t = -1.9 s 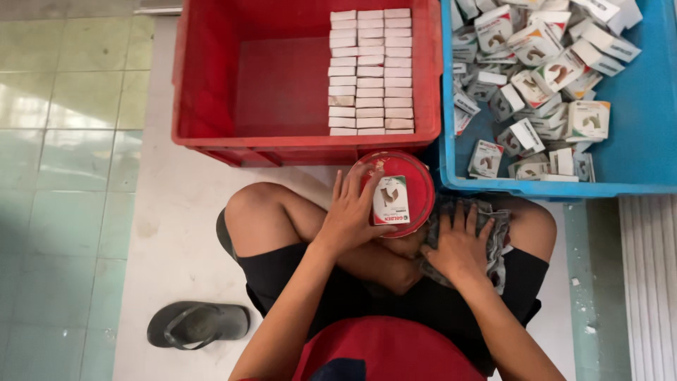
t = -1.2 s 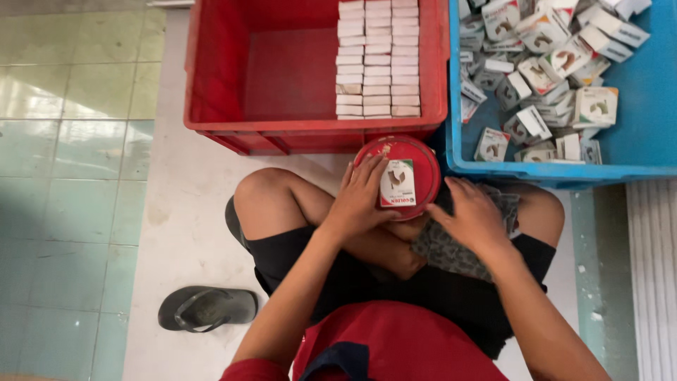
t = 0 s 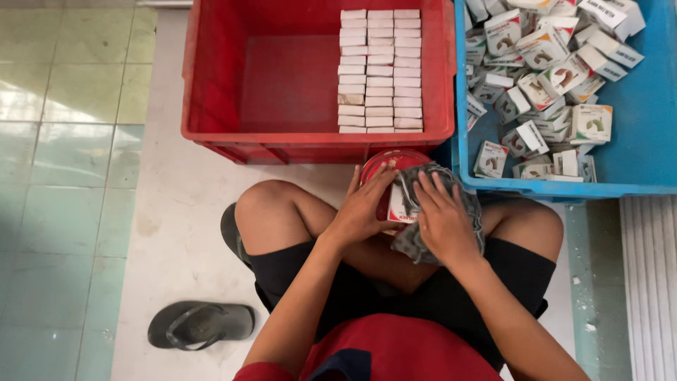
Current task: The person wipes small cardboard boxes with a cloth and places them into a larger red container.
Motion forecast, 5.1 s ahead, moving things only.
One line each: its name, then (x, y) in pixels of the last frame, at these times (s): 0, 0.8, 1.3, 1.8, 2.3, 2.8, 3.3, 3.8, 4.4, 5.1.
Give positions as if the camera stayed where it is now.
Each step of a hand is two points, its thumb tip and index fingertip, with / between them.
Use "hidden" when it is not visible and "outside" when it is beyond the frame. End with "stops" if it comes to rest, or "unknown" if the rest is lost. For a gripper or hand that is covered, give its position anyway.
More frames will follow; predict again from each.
small white printed cardboard box: (401, 202) (400, 190) (406, 200) (411, 189) (406, 205) (411, 207) (411, 197) (400, 198) (400, 193) (401, 192)
gray patterned cloth: (436, 214) (434, 211) (444, 251) (440, 236) (433, 210) (430, 211) (445, 268) (440, 241) (429, 234) (427, 235)
right hand: (423, 211)/(413, 184) (403, 199)/(400, 184) (446, 244)/(433, 221) (430, 240)/(417, 213) (419, 211)/(405, 184) (423, 212)/(411, 183) (449, 262)/(427, 235) (430, 246)/(415, 220) (400, 243)/(388, 217) (415, 239)/(399, 217)

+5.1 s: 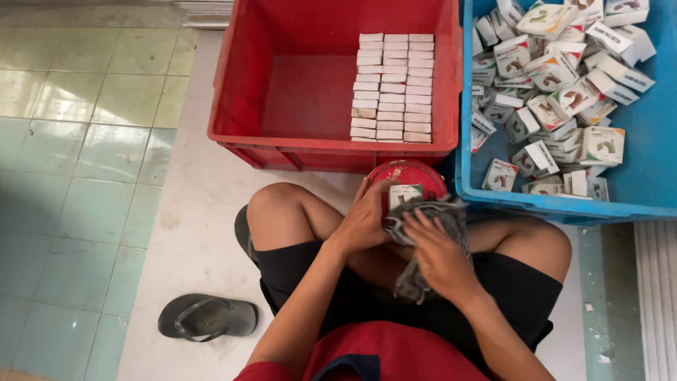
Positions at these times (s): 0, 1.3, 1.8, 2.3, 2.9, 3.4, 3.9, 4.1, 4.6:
small white printed cardboard box: (405, 200) (414, 203) (422, 197) hidden hidden (416, 220) (415, 209) (410, 193) (412, 202)
gray patterned cloth: (427, 241) (459, 267) (457, 243) (434, 222) (424, 236) (443, 285) (447, 280) (452, 263) (445, 213)
left hand: (401, 237)/(391, 183) (419, 236)/(415, 190) (411, 210)/(409, 182) (408, 220)/(411, 200) (387, 222)/(397, 198) (407, 242)/(406, 213) (408, 222)/(387, 183) (402, 206)/(389, 168) (407, 212)/(404, 185)
right hand: (416, 245)/(402, 222) (458, 245)/(446, 225) (471, 217)/(466, 194) (422, 228)/(413, 201) (415, 252)/(400, 230) (442, 245)/(436, 229) (449, 241)/(440, 224) (462, 232)/(454, 209) (429, 222)/(424, 188)

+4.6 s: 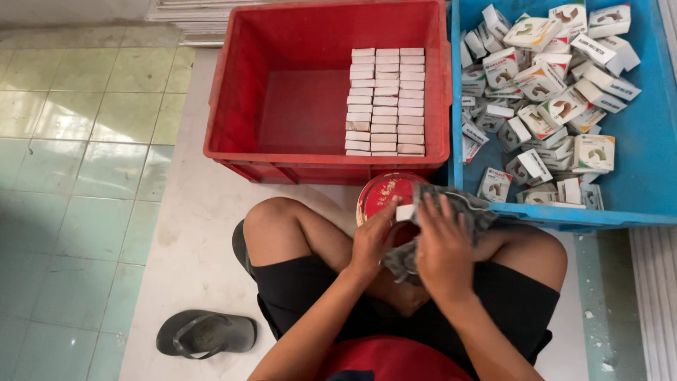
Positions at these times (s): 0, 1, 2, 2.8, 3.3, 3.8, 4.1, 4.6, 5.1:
gray patterned cloth: (439, 225) (455, 238) (475, 268) stops
left hand: (402, 224)/(398, 197) (399, 225)/(401, 204) (398, 226)/(404, 223) (390, 231)/(380, 200) (408, 254)/(396, 202) (412, 246)/(401, 209) (408, 245)/(392, 209) (401, 234)/(399, 219) (401, 240)/(399, 224)
right hand: (424, 235)/(418, 201) (444, 255)/(434, 221) (415, 220)/(415, 197) (419, 198)/(421, 191) (409, 217)/(404, 195) (395, 210)/(415, 189) (425, 199)/(414, 193) (393, 225)/(431, 191) (432, 197)/(420, 190)

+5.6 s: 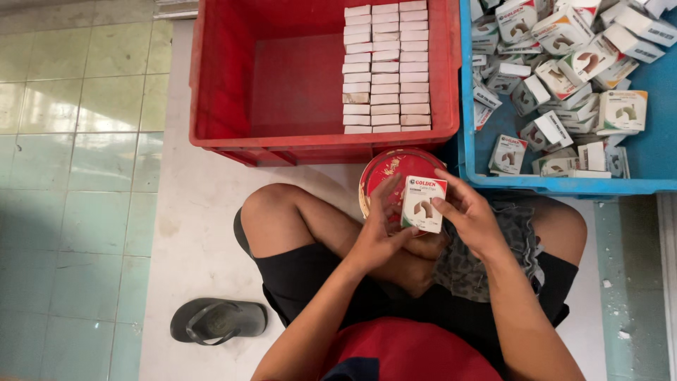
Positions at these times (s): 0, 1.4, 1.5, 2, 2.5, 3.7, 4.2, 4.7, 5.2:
small white printed cardboard box: (423, 204) (410, 197) (412, 191) (416, 188) (417, 186) (414, 189) (422, 193) (422, 190) (425, 187)
left hand: (416, 230)/(394, 179) (401, 212)/(400, 177) (401, 204)/(405, 187) (409, 195)/(405, 191) (409, 193)/(407, 187) (414, 197)/(417, 171) (405, 180)/(399, 172) (403, 183)/(416, 175) (402, 187)/(411, 174)
right hand: (432, 204)/(436, 171) (413, 208)/(411, 190) (416, 201)/(414, 182) (417, 202)/(434, 161) (418, 199)/(433, 171) (431, 181)/(423, 175) (441, 172)/(434, 190) (432, 183)/(435, 167) (457, 180)/(450, 165)

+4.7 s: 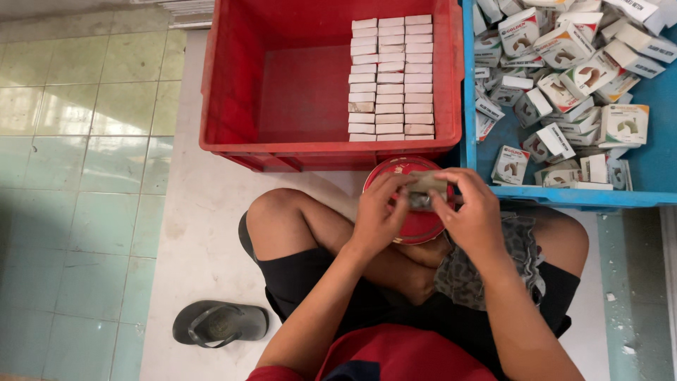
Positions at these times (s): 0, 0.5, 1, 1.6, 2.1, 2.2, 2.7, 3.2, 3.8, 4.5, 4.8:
clear plastic bag of white clips: (421, 199) (428, 199) (424, 200) (433, 185) (435, 182) (435, 181) (437, 180) (433, 183) (424, 192) hidden hidden
left hand: (405, 189)/(418, 182) (404, 193)/(414, 181) (425, 209)/(419, 178) (424, 207)/(418, 174) (424, 203)/(417, 170) (425, 203)/(418, 170) (423, 202)/(416, 168) (422, 201)/(416, 165) (404, 190)/(408, 167) (414, 192)/(407, 174) (406, 194)/(411, 181)
right hand: (434, 190)/(436, 174) (458, 188)/(451, 173) (436, 203)/(438, 195) (450, 176)/(452, 174) (460, 169)/(460, 170) (463, 164)/(459, 171) (467, 163)/(465, 167) (452, 179)/(459, 172) (467, 179)/(454, 171) (440, 193)/(437, 181) (438, 195)/(438, 185)

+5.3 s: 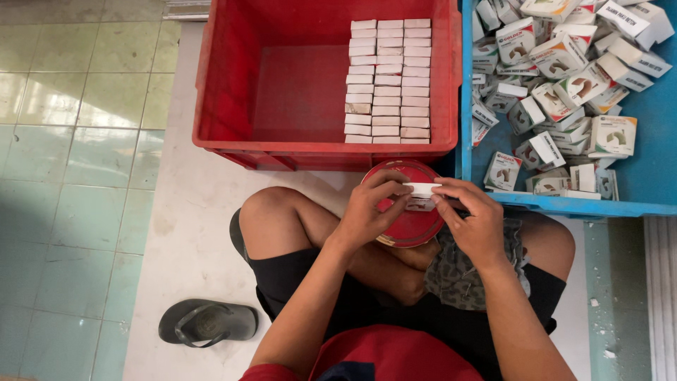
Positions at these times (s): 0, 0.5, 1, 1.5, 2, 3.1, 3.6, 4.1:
small white printed cardboard box: (421, 197) (421, 197) (420, 188) (417, 187) (364, 99) (339, 24) (338, 20) (333, 37)
left hand: (409, 197)/(411, 192) (407, 204)/(409, 201) (399, 209)/(408, 182) (405, 202)/(412, 166) (346, 106)/(353, 71) (334, 40)/(335, 26) (340, 39)/(338, 17) (344, 109)/(340, 123)
right hand: (435, 193)/(433, 187) (432, 208)/(432, 194) (427, 213)/(438, 186) (427, 208)/(432, 171) (398, 131)/(399, 101) (344, 54)/(348, 31) (348, 56)/(350, 31) (340, 46)/(349, 29)

